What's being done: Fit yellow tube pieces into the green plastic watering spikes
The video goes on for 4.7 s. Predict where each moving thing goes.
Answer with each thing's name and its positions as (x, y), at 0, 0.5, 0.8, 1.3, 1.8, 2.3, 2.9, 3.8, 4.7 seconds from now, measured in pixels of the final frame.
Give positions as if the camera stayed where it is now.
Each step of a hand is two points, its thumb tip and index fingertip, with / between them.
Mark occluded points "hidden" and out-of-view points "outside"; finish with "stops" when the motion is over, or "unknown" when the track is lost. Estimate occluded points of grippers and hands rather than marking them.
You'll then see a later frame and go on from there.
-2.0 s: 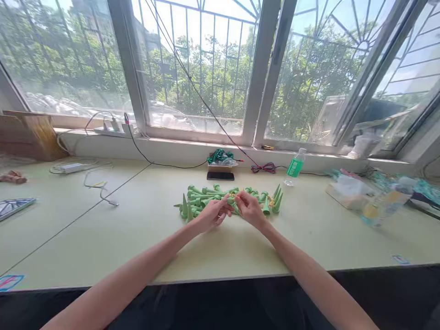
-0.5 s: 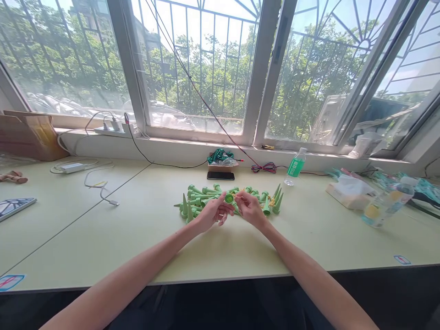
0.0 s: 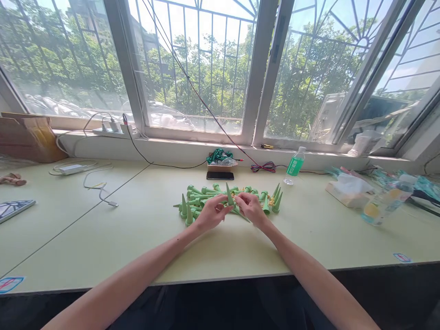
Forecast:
green plastic watering spike: (229, 195) (229, 200) (228, 199) (232, 206) (229, 197) (229, 198) (229, 199) (229, 194) (230, 193)
left hand: (234, 207)/(235, 201) (234, 205)/(235, 199) (229, 196)/(228, 196) (231, 197)/(231, 207) (235, 204)/(232, 195) (226, 191)/(232, 210) (231, 200)/(228, 209) (234, 205)/(233, 200) (233, 201)/(236, 196)

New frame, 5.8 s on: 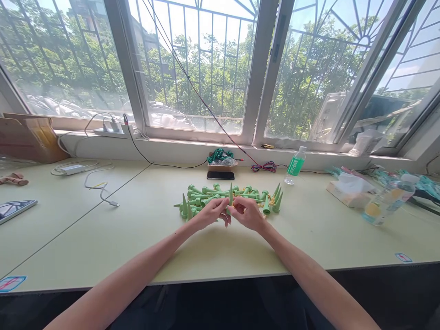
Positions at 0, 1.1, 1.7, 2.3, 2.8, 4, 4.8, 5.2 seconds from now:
green plastic watering spike: (231, 195) (230, 197) (229, 195) (229, 194) (228, 194) (234, 202) (245, 178) (260, 182)
small yellow tube piece: (231, 206) (230, 208) (230, 204) (233, 200) (234, 198) (241, 195) (246, 172) (256, 180)
left hand: (230, 200)/(233, 211) (231, 201)/(232, 213) (231, 198)/(230, 208) (234, 201)/(228, 206) (234, 202)/(229, 206) (232, 203)/(232, 205) (224, 214)/(239, 215) (227, 219)/(237, 221)
right hand: (230, 208)/(239, 212) (228, 211)/(238, 214) (229, 205)/(237, 212) (240, 193)/(239, 207) (242, 192)/(236, 199) (243, 191)/(243, 197) (247, 174)/(245, 177) (260, 176)/(258, 176)

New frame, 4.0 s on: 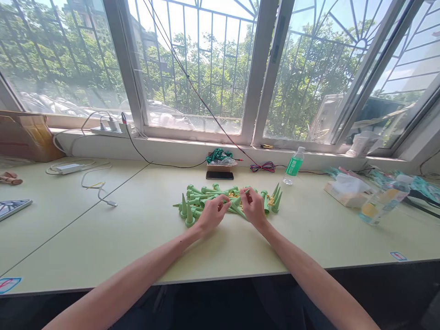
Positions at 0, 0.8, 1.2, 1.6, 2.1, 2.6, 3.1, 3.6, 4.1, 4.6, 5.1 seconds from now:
green plastic watering spike: (233, 202) (244, 178) (258, 182) (260, 187) stops
small yellow tube piece: (240, 195) (245, 172) (255, 180) hidden hidden hidden hidden hidden hidden hidden hidden
left hand: (231, 203)/(231, 205) (223, 214)/(238, 215) (225, 219)/(236, 221) (228, 221)/(237, 224) (228, 220)/(237, 225) (235, 220)/(241, 221) (236, 219)/(242, 221) (236, 219)/(243, 219) (236, 220)/(242, 219) (234, 210)/(235, 214) (225, 194)/(228, 197)
right hand: (242, 191)/(241, 197) (246, 174)/(244, 177) (258, 176)/(256, 176) (258, 184)/(257, 185) (261, 185)/(261, 183) (241, 179)/(244, 188) (238, 189)/(240, 198) (237, 190)/(234, 195) (229, 204)/(231, 199) (231, 197)/(232, 195) (227, 196)/(229, 200)

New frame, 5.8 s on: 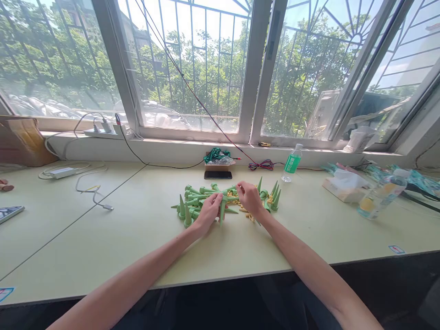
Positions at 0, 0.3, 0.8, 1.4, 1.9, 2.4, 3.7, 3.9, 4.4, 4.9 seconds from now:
small yellow tube piece: (236, 187) (232, 194) (230, 197) (228, 198) (228, 198) (228, 198) (229, 195) (230, 195) (227, 193) (221, 195)
right hand: (237, 186)/(236, 190) (234, 197)/(232, 197) (234, 200)/(235, 203) (228, 202)/(228, 207) (228, 202)/(231, 209) (229, 203)/(232, 211) (230, 204)/(229, 208) (229, 203)/(230, 207) (230, 195)/(227, 196) (225, 198)/(222, 201)

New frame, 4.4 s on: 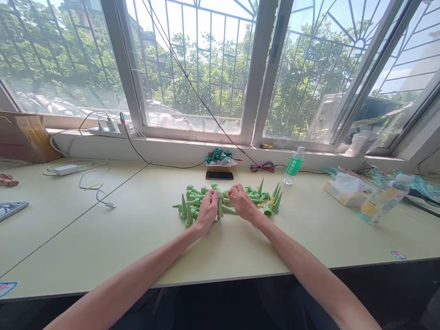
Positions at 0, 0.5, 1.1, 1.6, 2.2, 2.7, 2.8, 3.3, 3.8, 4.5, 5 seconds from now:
left hand: (220, 191)/(221, 197) (219, 190)/(220, 196) (218, 190)/(219, 196) (219, 191)/(219, 196) (220, 192)/(220, 199) (228, 198)/(223, 198) (229, 199)/(223, 197) (228, 198)/(222, 200) (226, 196)/(223, 200) (228, 197)/(225, 202) (231, 200)/(226, 199)

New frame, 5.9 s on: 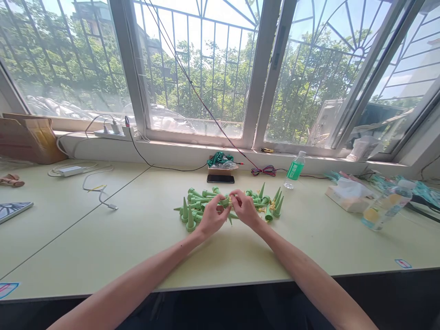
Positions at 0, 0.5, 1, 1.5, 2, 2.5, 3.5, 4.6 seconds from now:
right hand: (232, 197)/(229, 198) (229, 201)/(226, 197) (229, 200)/(227, 199) (230, 199)/(235, 208) (230, 198)/(237, 210) (230, 198)/(237, 210) (232, 195)/(239, 212) (232, 198)/(239, 217)

